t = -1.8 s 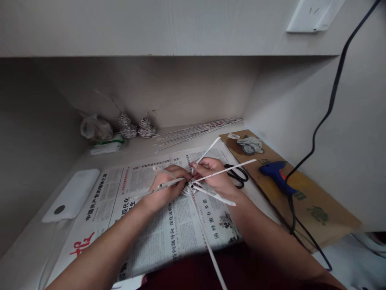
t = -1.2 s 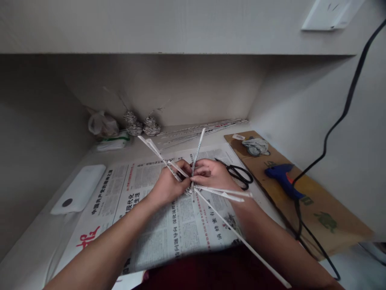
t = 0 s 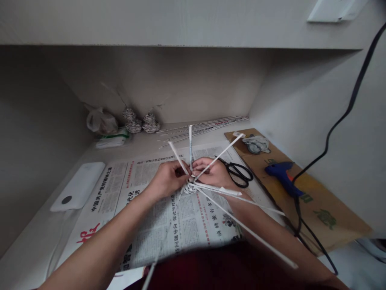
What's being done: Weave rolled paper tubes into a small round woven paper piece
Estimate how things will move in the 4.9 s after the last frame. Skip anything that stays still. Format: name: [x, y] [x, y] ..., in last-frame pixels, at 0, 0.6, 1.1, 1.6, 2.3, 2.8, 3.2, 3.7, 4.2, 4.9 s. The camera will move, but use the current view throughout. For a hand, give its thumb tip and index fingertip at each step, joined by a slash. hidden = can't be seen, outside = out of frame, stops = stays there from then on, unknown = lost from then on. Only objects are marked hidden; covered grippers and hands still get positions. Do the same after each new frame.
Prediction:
woven paper piece with protruding tubes: [189, 186] [192, 187] [193, 188] [191, 183] [194, 171] [193, 175] [190, 177] [188, 179] [187, 185] [187, 185]
left hand: [191, 177]/[190, 176] [191, 174]/[194, 177] [190, 175]/[193, 172] [192, 177]/[190, 176] [190, 169]/[189, 169] [189, 172]/[189, 175] stops
right hand: [193, 175]/[192, 169] [194, 172]/[195, 163] [195, 175]/[193, 163] [194, 175]/[186, 169] [196, 165]/[195, 159] [196, 167]/[196, 168] [194, 170]/[194, 170] [191, 171]/[191, 169] [186, 175]/[188, 169] [192, 171]/[188, 168]

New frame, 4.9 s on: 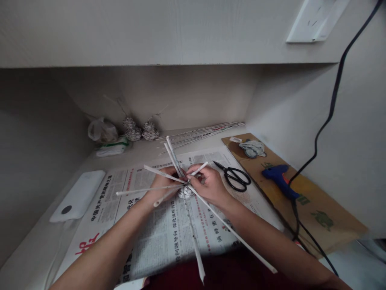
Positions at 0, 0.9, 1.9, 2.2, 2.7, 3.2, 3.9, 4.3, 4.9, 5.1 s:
woven paper piece with protruding tubes: [186, 190] [189, 188] [197, 196] [196, 198] [194, 195] [192, 194] [185, 187] stops
left hand: [189, 179]/[189, 178] [191, 180]/[187, 180] [196, 190]/[201, 188] [200, 188]/[198, 188] [196, 188]/[194, 180] [190, 185]/[189, 186] [187, 175]/[184, 176] stops
right hand: [190, 176]/[187, 174] [198, 161]/[192, 159] [198, 161]/[192, 162] [198, 164]/[190, 163] [194, 174]/[185, 167] [188, 185]/[178, 176] [184, 180]/[189, 176] [186, 175]/[190, 175] stops

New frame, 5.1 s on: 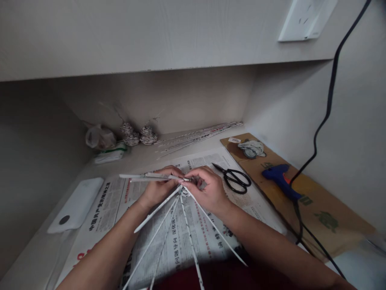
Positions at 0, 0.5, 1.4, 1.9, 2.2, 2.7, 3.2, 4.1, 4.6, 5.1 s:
woven paper piece with protruding tubes: [183, 189] [182, 192] [177, 192] [177, 188] [178, 182] [177, 193] [171, 204] stops
black scissors: [233, 178] [233, 178] [233, 178] [228, 174] [229, 177] [207, 192] [199, 201] [201, 202] [202, 206] [199, 204]
left hand: [184, 179]/[183, 181] [181, 181]/[179, 181] [169, 184]/[169, 183] [173, 180]/[172, 179] [172, 175]/[171, 175] [174, 181]/[172, 180] [171, 191]/[173, 185] stops
right hand: [184, 182]/[186, 179] [186, 181]/[184, 179] [207, 180]/[203, 181] [226, 177]/[224, 174] [235, 180]/[234, 176] [203, 201]/[206, 192] [198, 216]/[198, 196] [200, 212]/[202, 201] [197, 216]/[202, 196] [194, 213]/[201, 197]

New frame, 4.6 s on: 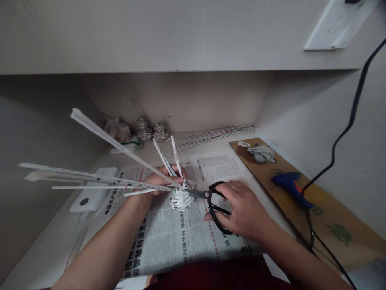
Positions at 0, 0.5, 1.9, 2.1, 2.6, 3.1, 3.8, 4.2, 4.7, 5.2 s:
woven paper piece with protruding tubes: [182, 197] [182, 198] [185, 199] [184, 198] [183, 191] [165, 182] [160, 182] [151, 177] [129, 147] [171, 168]
black scissors: [214, 202] [211, 201] [212, 198] [215, 198] [223, 194] [233, 182] [223, 182] stops
left hand: [184, 182]/[181, 182] [185, 184]/[183, 182] [187, 187]/[185, 184] [187, 186]/[184, 184] [182, 183]/[180, 181] [164, 175]/[163, 173] [161, 174]/[160, 173] [151, 168]/[150, 169] [122, 142]/[117, 145] [169, 160]/[166, 159]
right hand: [207, 212]/[213, 194] [204, 208]/[212, 194] [204, 205]/[212, 194] [208, 202]/[215, 196] [220, 198]/[227, 191] [236, 183]/[237, 184] [198, 191]/[197, 189] [190, 193]/[190, 196] [186, 177]/[185, 178] [188, 166]/[190, 166]

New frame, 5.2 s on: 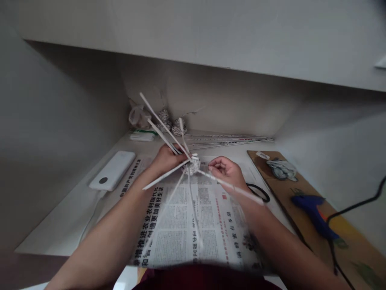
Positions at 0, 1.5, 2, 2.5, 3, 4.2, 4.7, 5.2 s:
woven paper piece with protruding tubes: [191, 165] [202, 191] [202, 191] [206, 188] [214, 187] [217, 186] [217, 188] [218, 193]
left hand: [191, 157]/[188, 155] [204, 181]/[207, 182] [205, 181]/[207, 182] [210, 180]/[207, 180] [211, 176]/[210, 177] [213, 177]/[209, 176] [213, 177]/[209, 177] [216, 181]/[212, 180]
right hand: [209, 167]/[210, 167] [210, 186]/[204, 187] [210, 185]/[207, 187] [239, 176]/[236, 174] [256, 196]/[254, 195] [227, 202]/[220, 183] [223, 209]/[213, 190] [227, 192]/[224, 185]

